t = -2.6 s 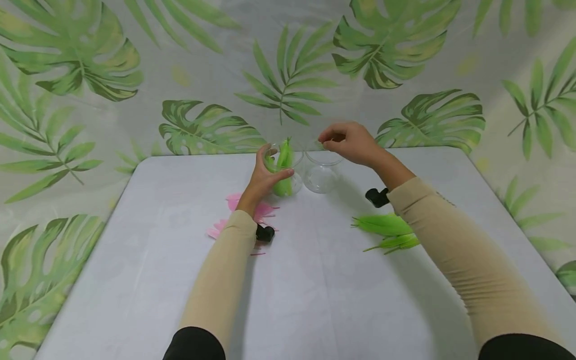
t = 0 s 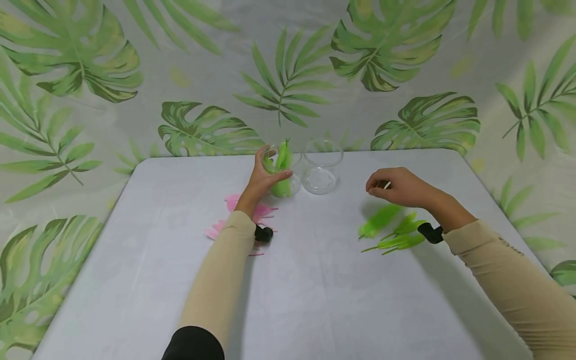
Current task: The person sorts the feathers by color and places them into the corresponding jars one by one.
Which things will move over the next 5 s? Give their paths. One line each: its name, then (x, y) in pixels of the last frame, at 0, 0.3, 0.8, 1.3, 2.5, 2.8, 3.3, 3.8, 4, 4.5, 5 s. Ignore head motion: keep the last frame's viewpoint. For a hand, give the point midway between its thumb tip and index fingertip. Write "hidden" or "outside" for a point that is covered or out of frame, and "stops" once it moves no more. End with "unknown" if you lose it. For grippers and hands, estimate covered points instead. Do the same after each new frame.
broad green feather: (388, 185) (394, 162) (372, 141) (332, 124) (283, 157) (283, 158) stops
right hand: (371, 192) (374, 169) (363, 122) (337, 96) (286, 134) (285, 135) (285, 136) (290, 136) (294, 135) (315, 151) (366, 220)

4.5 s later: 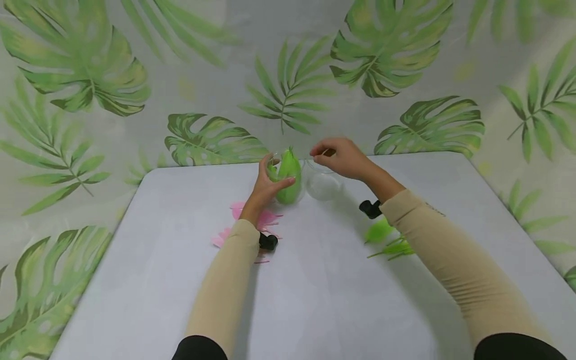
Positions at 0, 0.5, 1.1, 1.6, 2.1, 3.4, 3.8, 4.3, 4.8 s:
broad green feather: (380, 231) (380, 231) (380, 231) (369, 226) (363, 197) (303, 136) (286, 145) (285, 154) (285, 159)
right hand: (317, 157) (370, 225) (367, 245) (364, 239) (361, 202) (308, 110) (293, 118) (290, 127) (288, 135)

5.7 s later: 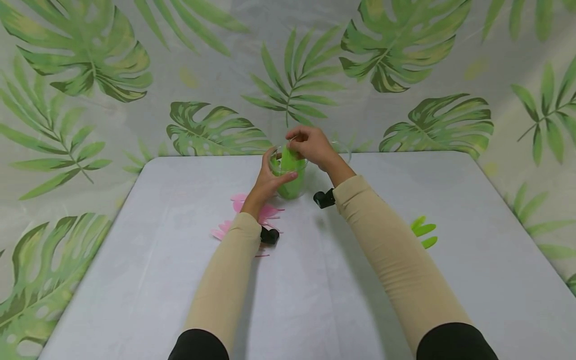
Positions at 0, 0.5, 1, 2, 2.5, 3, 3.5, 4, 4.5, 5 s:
slim green feather: (425, 230) (425, 230) (425, 230) hidden hidden hidden (403, 234) (409, 214) (413, 197) (399, 181)
right hand: (290, 142) (291, 143) (291, 145) (340, 176) (388, 224) (399, 239) (397, 238) (396, 217) (397, 198) (383, 169)

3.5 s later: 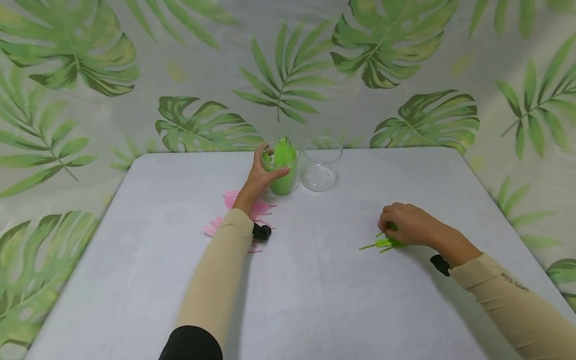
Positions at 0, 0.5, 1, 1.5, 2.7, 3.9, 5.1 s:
slim green feather: (393, 228) (399, 209) (403, 191) (389, 176) (289, 137) (281, 156) (283, 157)
right hand: (388, 232) (387, 212) (388, 193) (374, 165) (292, 107) (284, 131) (310, 132)

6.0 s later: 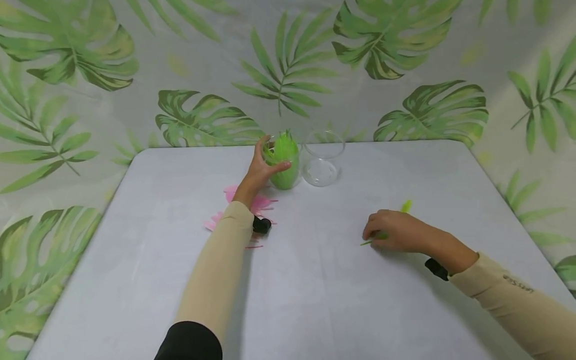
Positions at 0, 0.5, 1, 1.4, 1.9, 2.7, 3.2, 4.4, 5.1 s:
long-stemmed green feather: (383, 237) (377, 239) (376, 219) (377, 183) (374, 161) (330, 129) (303, 126) (280, 150) (279, 150)
right hand: (373, 242) (372, 240) (372, 223) (363, 184) (359, 161) (325, 100) (308, 93) (286, 135) (285, 138)

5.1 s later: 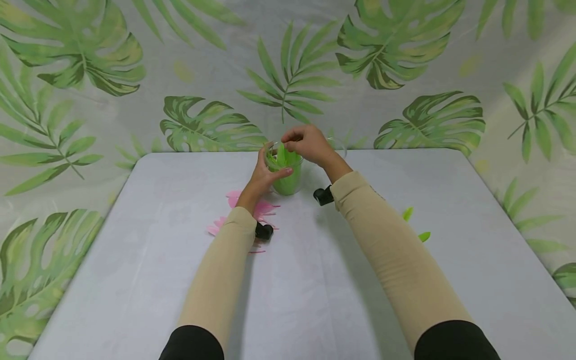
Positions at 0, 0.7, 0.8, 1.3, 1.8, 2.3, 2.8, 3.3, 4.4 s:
small green feather: (407, 215) (407, 215) (407, 215) (407, 215) (407, 215) (397, 229) (390, 202) (371, 150) (293, 149)
right hand: (289, 144) (310, 138) (322, 141) (386, 188) (398, 230) (396, 238) (386, 212) (354, 153) (294, 125)

